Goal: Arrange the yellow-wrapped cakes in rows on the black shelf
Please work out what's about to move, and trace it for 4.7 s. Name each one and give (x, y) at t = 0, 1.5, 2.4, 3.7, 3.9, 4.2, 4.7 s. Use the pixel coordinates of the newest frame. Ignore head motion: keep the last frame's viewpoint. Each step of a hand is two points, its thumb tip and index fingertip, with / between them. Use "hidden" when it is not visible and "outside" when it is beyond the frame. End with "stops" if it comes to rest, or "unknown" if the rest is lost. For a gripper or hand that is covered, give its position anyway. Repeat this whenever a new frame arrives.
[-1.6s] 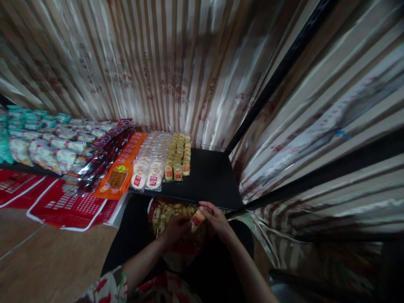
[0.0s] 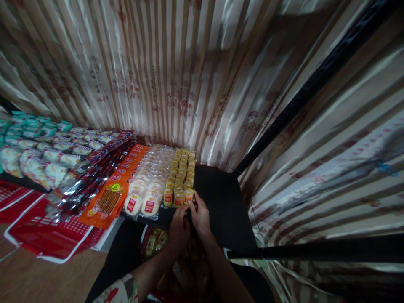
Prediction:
left hand: (184, 221)/(189, 207) (183, 180)/(183, 168) (196, 201)/(198, 186) (193, 187)/(194, 177) stops
right hand: (191, 201)/(192, 191) (192, 186)/(197, 178) unknown

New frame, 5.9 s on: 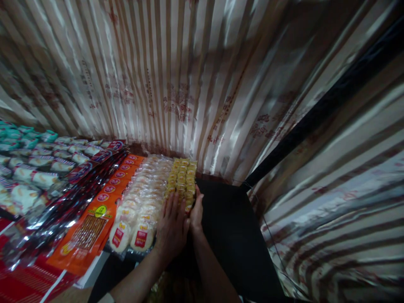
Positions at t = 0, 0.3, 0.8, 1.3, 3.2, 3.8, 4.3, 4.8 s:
left hand: (187, 220)/(185, 202) (187, 243)/(189, 224) (194, 263)/(191, 237) unknown

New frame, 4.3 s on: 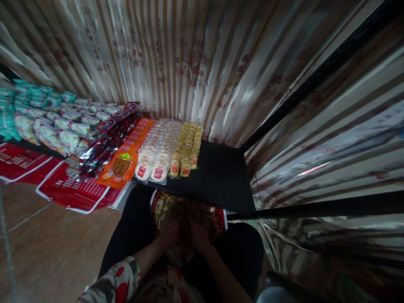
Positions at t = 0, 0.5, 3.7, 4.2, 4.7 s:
yellow-wrapped cake: hidden (193, 213) hidden hidden (207, 135)
left hand: (180, 225)/(185, 215) (187, 219)/(188, 208) unknown
right hand: (192, 228)/(186, 219) (197, 219)/(197, 204) unknown

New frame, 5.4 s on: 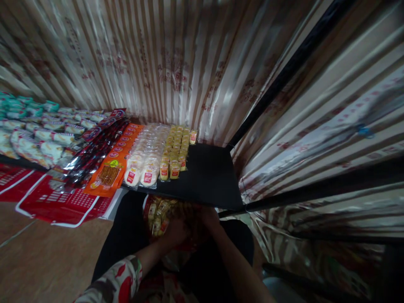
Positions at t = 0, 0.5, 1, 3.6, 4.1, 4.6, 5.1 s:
yellow-wrapped cake: hidden hidden (194, 215) (192, 139) stops
right hand: (204, 211)/(201, 204) (204, 211)/(201, 209) (194, 222)/(192, 216) (200, 162)/(199, 156) (182, 221)/(177, 213) (168, 220)/(169, 216) (195, 205)/(196, 198)

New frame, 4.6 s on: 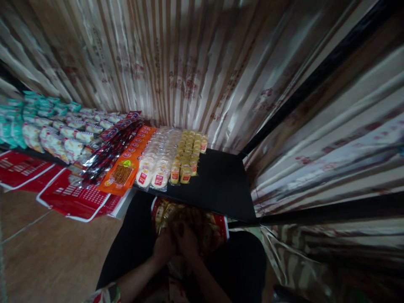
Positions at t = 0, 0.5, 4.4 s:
yellow-wrapped cake: hidden (204, 205) (203, 150)
left hand: (171, 237)/(174, 229) (197, 221)/(200, 211) (214, 230)/(214, 223)
right hand: (176, 225)/(177, 221) (206, 213)/(207, 206) (217, 222)/(217, 216)

